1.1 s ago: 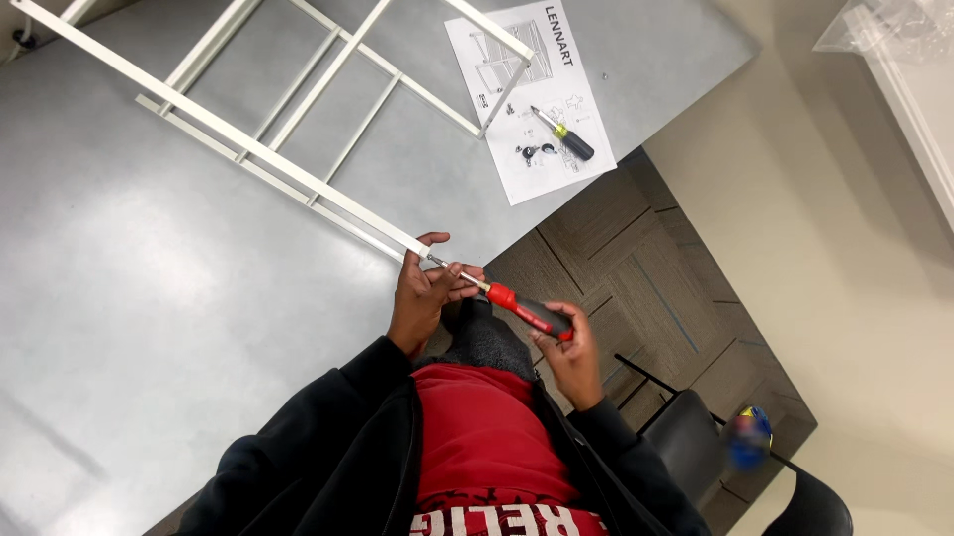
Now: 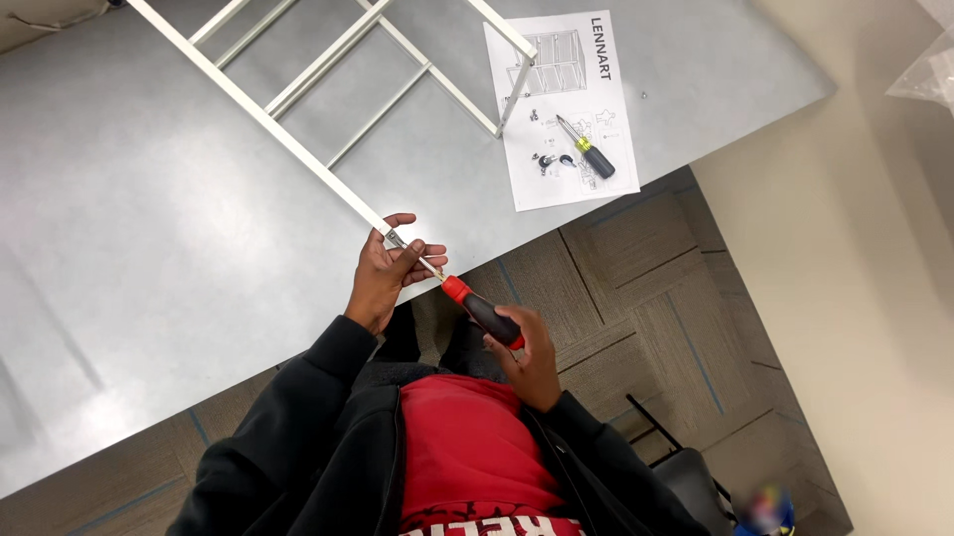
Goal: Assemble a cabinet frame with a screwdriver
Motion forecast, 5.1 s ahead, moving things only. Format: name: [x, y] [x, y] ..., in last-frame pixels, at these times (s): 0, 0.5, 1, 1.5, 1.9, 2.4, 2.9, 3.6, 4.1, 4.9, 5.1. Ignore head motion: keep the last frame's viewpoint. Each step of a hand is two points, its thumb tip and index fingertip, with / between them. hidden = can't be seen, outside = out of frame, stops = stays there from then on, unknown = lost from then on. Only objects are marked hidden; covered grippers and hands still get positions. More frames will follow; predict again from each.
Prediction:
red and black screwdriver: [468, 299] [461, 295] [463, 299] [464, 301] [469, 296] [465, 296] [461, 299] [460, 294] [465, 297] [499, 259] [503, 244]
white metal cabinet frame: [355, 77] [352, 79] [356, 81] [358, 77] [353, 78] [351, 75] [354, 72] [352, 74] [350, 74] [337, 59] [314, 51]
left hand: [420, 241]/[409, 219] [417, 242]/[403, 217] [419, 243]/[411, 222] [419, 246]/[417, 221] [382, 224]/[421, 220] [365, 215]/[417, 220] [368, 212]/[417, 218] [370, 212]/[418, 220] [372, 215]/[417, 223] [363, 240]/[399, 261] [340, 244]/[379, 264]
right hand: [489, 336]/[500, 306] [482, 331]/[491, 299] [475, 335]/[489, 302] [496, 324]/[481, 313] [483, 331]/[493, 295] [487, 321]/[485, 307] [496, 311]/[474, 313] [472, 327]/[485, 303] [475, 329]/[485, 313] [494, 286]/[503, 284] [500, 269]/[506, 270]

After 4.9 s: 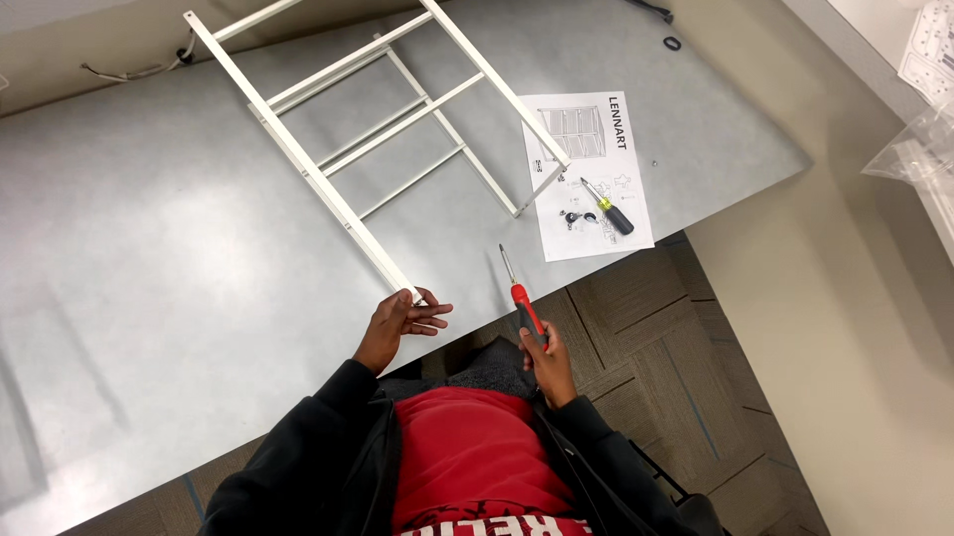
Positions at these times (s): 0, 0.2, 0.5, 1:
red and black screwdriver: [523, 304] [526, 289] [558, 266] [553, 213]
white metal cabinet frame: [391, 127] [372, 119] [367, 132] [374, 143]
left hand: [406, 285]/[435, 305] [384, 289]/[416, 307] [366, 296]/[408, 313] [358, 311]/[406, 321]
right hand: [520, 329]/[527, 327] [525, 313]/[528, 314] [551, 282]/[566, 282] [548, 238]/[566, 224]

